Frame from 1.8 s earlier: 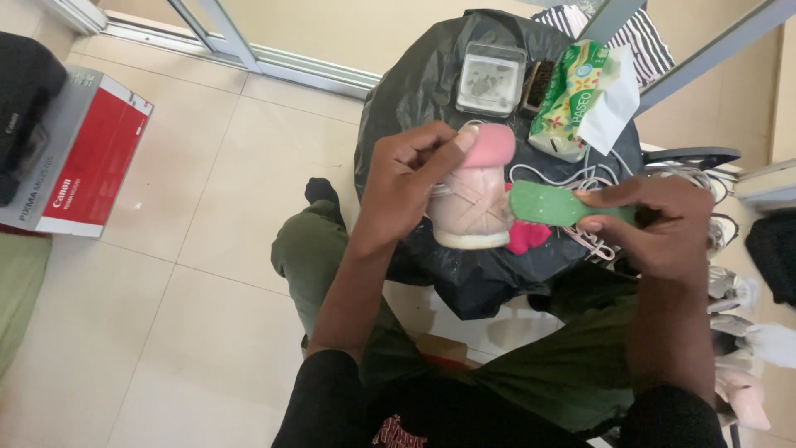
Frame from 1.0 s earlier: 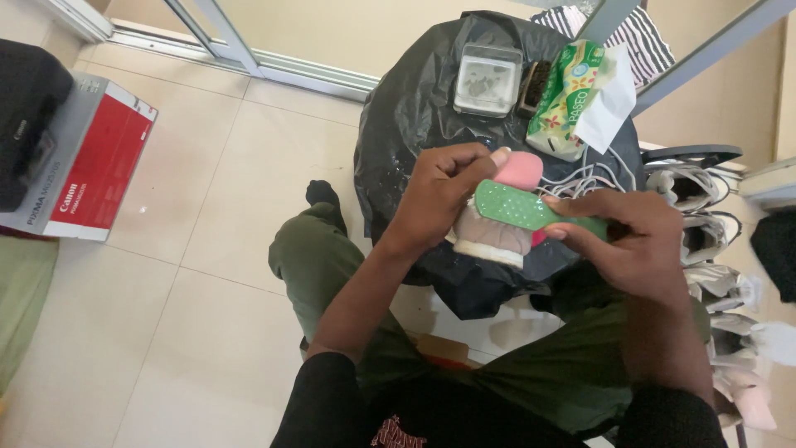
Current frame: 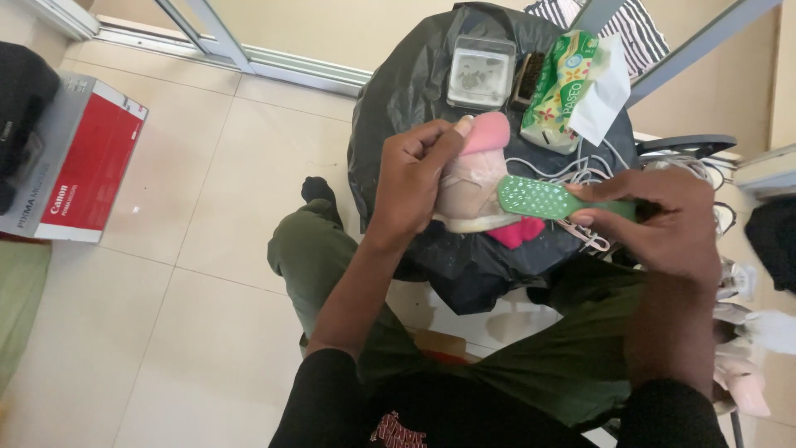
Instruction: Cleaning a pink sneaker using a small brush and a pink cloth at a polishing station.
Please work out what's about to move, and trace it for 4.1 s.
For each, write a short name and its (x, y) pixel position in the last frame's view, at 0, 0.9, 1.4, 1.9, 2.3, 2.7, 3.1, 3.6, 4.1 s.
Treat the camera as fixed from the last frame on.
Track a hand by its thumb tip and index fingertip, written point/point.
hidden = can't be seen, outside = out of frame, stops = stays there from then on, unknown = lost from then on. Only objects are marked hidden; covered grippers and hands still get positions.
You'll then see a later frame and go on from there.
pink sneaker: (473, 178) (501, 224) (481, 205) (490, 232) (503, 243) (493, 225) (478, 188) stops
green scrub brush: (557, 202) (532, 199) (552, 200) (538, 215) (513, 218) (540, 215) (576, 226) (568, 234) (570, 225)
left hand: (466, 127)/(456, 167) (512, 172)/(504, 194) (482, 148)/(469, 179) (503, 169)/(494, 203) (524, 179)/(537, 198) (505, 162)/(465, 194) (468, 139)/(446, 176) (464, 132)/(445, 172) (459, 134)/(449, 172)
right hand: (577, 215)/(579, 197) (550, 223)/(558, 200) (572, 228)/(576, 204) (564, 240)/(567, 214) (537, 244)/(545, 219) (564, 239)/(569, 211) (605, 249)/(611, 223) (594, 259)/(597, 225) (592, 243)/(600, 218)

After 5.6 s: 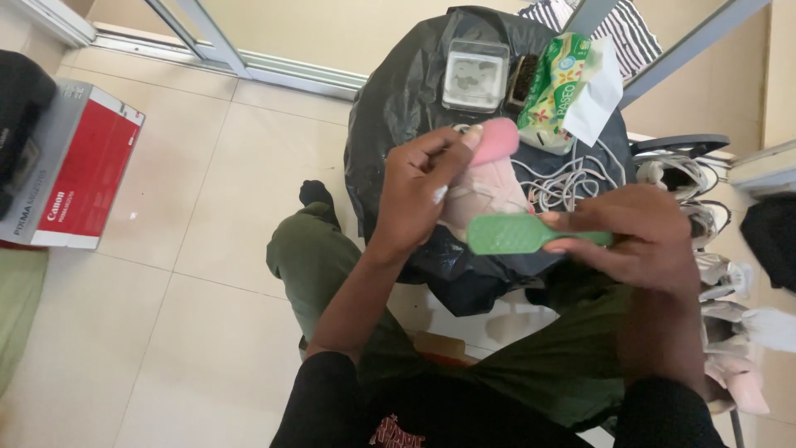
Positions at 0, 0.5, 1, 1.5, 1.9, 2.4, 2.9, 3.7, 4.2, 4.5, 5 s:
pink sneaker: (488, 184) (468, 178) (502, 197) (478, 191) (495, 193) (503, 193) (468, 180) (480, 176) (482, 173) (478, 173) (490, 176)
green scrub brush: (529, 234) (570, 215) (518, 254) (564, 229) (545, 236) (522, 244) (564, 196) (550, 219) (541, 215) (567, 201) (543, 209)
left hand: (472, 140)/(460, 180) (450, 131)/(429, 170) (497, 153)/(463, 192) (467, 140)/(452, 182) (483, 147)/(449, 188) (494, 148)/(464, 190) (442, 131)/(429, 169) (464, 137)/(431, 180) (463, 133)/(438, 179) (459, 132)/(439, 178) (470, 141)/(468, 177)
right hand: (551, 254)/(550, 226) (591, 237)/(591, 204) (544, 276)/(537, 246) (585, 245)/(587, 213) (567, 256)/(568, 221) (554, 263)/(545, 233) (587, 202)/(580, 183) (572, 243)/(574, 214) (567, 240)/(574, 212) (593, 221)/(598, 203) (563, 235)/(572, 203)

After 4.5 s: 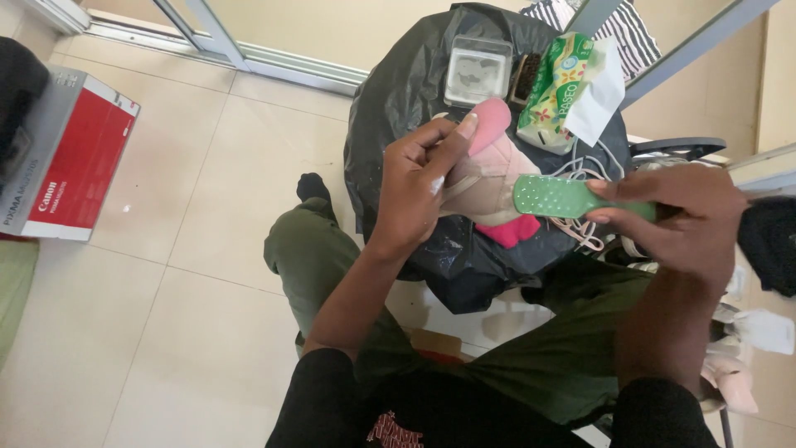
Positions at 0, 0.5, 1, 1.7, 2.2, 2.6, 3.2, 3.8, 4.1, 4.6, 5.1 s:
pink sneaker: (488, 168) (499, 172) (491, 175) (495, 162) (483, 164) (475, 171) (490, 193) (486, 189) (456, 175) (440, 179) (420, 181)
green scrub brush: (572, 199) (549, 207) (577, 204) (523, 225) (547, 205) (534, 192) (528, 176) (534, 178) (527, 216) (499, 186) (485, 179)
left hand: (470, 127)/(447, 172) (481, 136)/(477, 172) (474, 133)/(458, 176) (471, 126)/(449, 171) (466, 126)/(457, 162) (467, 126)/(472, 152) (485, 152)/(498, 155) (486, 140)/(491, 164) (450, 125)/(452, 151) (407, 132)/(411, 136) (336, 146)/(333, 159)
right hand: (598, 220)/(603, 202) (568, 233)/(579, 201) (605, 230)/(600, 195) (554, 248)/(554, 229) (573, 226)/(580, 203) (550, 207)/(556, 183) (555, 196)/(557, 175) (551, 202)/(560, 180) (548, 234)/(553, 209) (520, 205)/(521, 179) (507, 212)/(507, 189)

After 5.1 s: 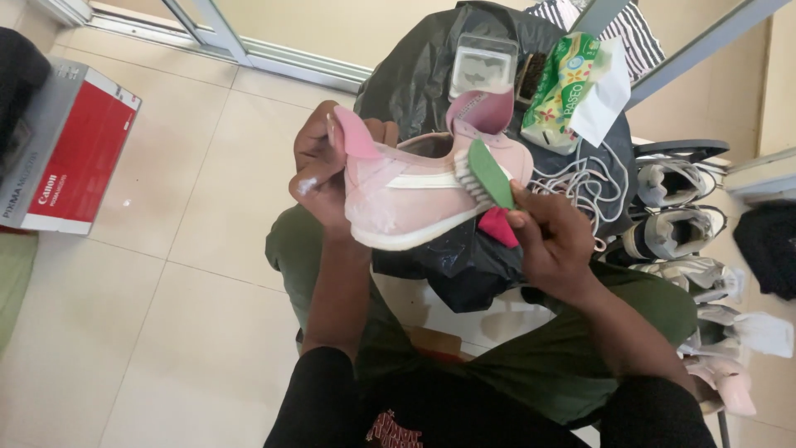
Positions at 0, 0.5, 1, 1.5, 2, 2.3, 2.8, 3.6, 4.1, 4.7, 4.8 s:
pink sneaker: (427, 178) (419, 153) (417, 144) (418, 138) (473, 156) (494, 192) (446, 229) (417, 205) (495, 132) (486, 127) (486, 126)
green scrub brush: (490, 178) (496, 154) (491, 155) (482, 155) (527, 117) (513, 82) (484, 68) (531, 45) (524, 147) (544, 114) (505, 150)
left hand: (342, 142)/(339, 155) (336, 138)/(335, 155) (323, 134)/(334, 154) (340, 130)/(355, 138) (506, 143)/(486, 110) (533, 216)/(515, 167) (476, 215)/(465, 192) (459, 175)/(416, 173) (465, 123)/(448, 158) (443, 124)/(429, 165) (444, 121)/(435, 160)
right hand: (512, 211)/(513, 188) (509, 193)/(508, 175) (507, 193)/(505, 185) (502, 191)/(499, 182) (544, 140)/(547, 145) (516, 92)/(528, 88) (491, 73)/(503, 70) (542, 58)/(550, 74) (536, 181)/(543, 150) (548, 150)/(554, 130) (521, 179)/(527, 160)

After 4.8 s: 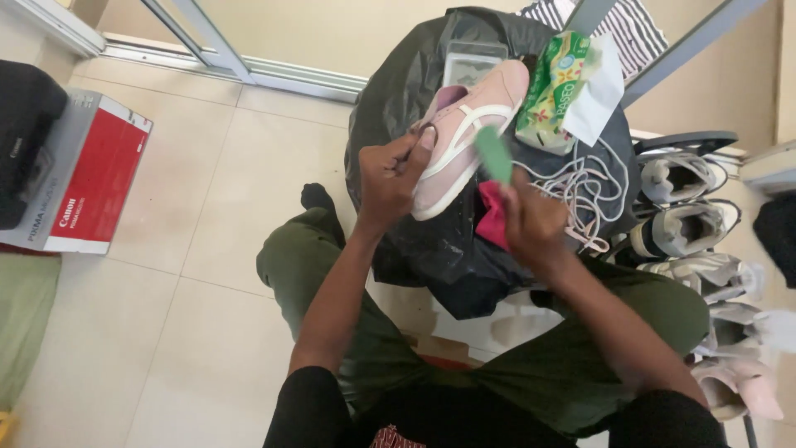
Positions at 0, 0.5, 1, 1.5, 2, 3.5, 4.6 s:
pink sneaker: (466, 134) (458, 134) (452, 136) (446, 126) (443, 136) (473, 136) (475, 146)
green scrub brush: (494, 156) (498, 155) (510, 133) (457, 208) (490, 147) (476, 179) (484, 167)
left hand: (423, 132)/(419, 170) (414, 130)/(411, 173) (422, 126)/(424, 165) (410, 122)/(411, 163) (421, 124)/(425, 166) (447, 163)/(432, 193) (461, 202)/(431, 205)
right hand: (512, 184)/(517, 164) (508, 190)/(514, 175) (516, 168)/(521, 149) (475, 233)/(477, 216) (500, 179)/(503, 159) (486, 214)/(490, 196) (508, 158)/(515, 149)

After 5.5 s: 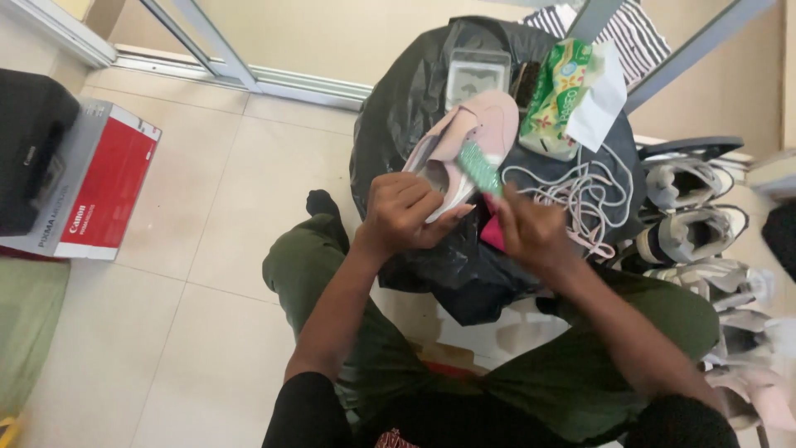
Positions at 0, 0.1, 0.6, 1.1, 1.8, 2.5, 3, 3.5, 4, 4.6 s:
pink sneaker: (466, 147) (465, 149) (461, 152) (459, 152) (456, 174) (447, 187) (450, 188) (443, 186) (461, 188) (464, 175)
green scrub brush: (480, 171) (483, 173) (512, 136) (486, 163) (563, 136) (535, 151) (515, 159) (502, 163) (503, 159) (517, 150)
left hand: (468, 210)/(439, 209) (462, 211)/(437, 211) (471, 210)/(442, 213) (464, 207)/(434, 214) (465, 234)/(436, 239) (463, 244)/(441, 241) (467, 227)/(439, 212) (462, 209)/(440, 193) (452, 174)/(450, 161) (450, 164)/(461, 140)
right hand: (487, 204)/(492, 194) (492, 204)/(497, 193) (516, 164)/(524, 156) (500, 193)/(505, 192) (567, 163)/(576, 155) (546, 178)/(555, 171) (528, 185)/(539, 185) (517, 190)/(529, 187) (522, 189)/(515, 176) (542, 187)/(526, 163)

